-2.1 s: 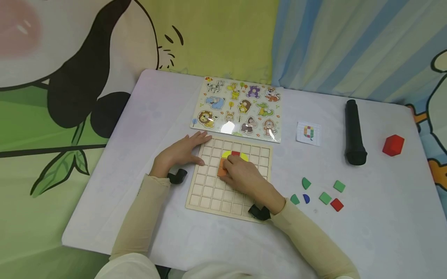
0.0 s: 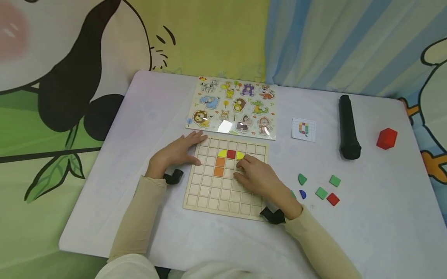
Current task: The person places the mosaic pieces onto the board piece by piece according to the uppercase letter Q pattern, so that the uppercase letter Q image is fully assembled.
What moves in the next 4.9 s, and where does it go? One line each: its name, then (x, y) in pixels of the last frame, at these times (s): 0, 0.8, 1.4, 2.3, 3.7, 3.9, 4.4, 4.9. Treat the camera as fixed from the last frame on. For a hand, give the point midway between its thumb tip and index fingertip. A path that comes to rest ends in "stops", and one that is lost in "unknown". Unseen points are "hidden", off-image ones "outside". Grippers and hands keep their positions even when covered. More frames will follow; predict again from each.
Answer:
green quarter-circle tile: (302, 179) (302, 179) (303, 179) (291, 173) (222, 180) (219, 180) stops
right hand: (234, 174) (287, 175) (302, 182) (291, 176) (221, 183) (218, 184) stops

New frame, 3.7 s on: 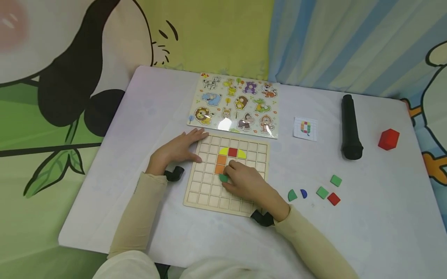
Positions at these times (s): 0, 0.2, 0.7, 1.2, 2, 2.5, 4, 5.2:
green square tile: (336, 181) (336, 181) (336, 181) (336, 181) (336, 181) (336, 181) (337, 180) (302, 170)
right hand: (222, 182) (219, 183) (217, 183) (219, 182) (226, 181) (254, 174) (336, 183) (303, 174)

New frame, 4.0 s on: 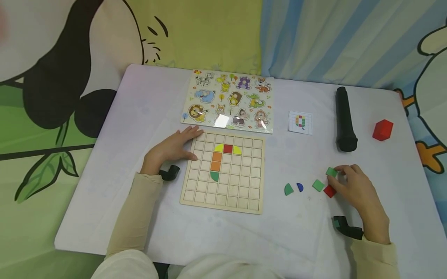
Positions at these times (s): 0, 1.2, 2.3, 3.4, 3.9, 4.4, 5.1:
green square tile: (332, 173) (297, 165) (243, 160) (236, 159) stops
right hand: (331, 177) (298, 169) (243, 163) (233, 162) (237, 163) (265, 164) (311, 178)

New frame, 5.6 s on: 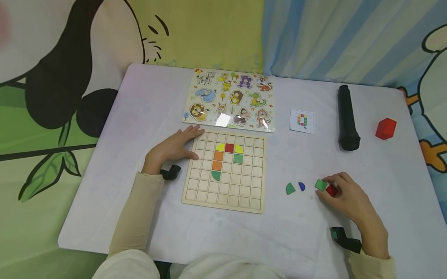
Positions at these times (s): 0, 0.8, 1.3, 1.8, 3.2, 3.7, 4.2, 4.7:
green square tile: (321, 185) (311, 178) (290, 169) (260, 166) (236, 167) stops
right hand: (319, 189) (312, 183) (291, 173) (259, 170) (236, 173) (234, 171) (234, 171) (253, 170)

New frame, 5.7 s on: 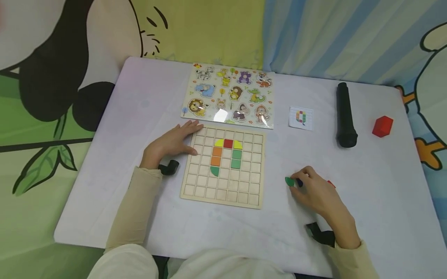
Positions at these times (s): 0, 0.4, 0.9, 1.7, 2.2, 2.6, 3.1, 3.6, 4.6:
green quarter-circle tile: (290, 181) (290, 180) (289, 181) (282, 177) (266, 171) (243, 173) (234, 173) stops
right hand: (291, 185) (288, 184) (287, 184) (279, 181) (263, 177) (240, 177) (232, 178) stops

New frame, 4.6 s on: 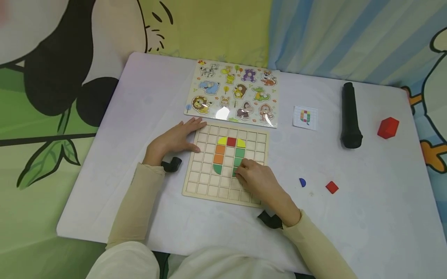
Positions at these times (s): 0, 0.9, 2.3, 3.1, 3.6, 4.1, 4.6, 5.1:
red square tile: (332, 187) (332, 187) (327, 181) (274, 167) (239, 169) (228, 171) stops
right hand: (235, 177) (290, 172) (326, 185) (273, 170) (235, 172) (224, 175) stops

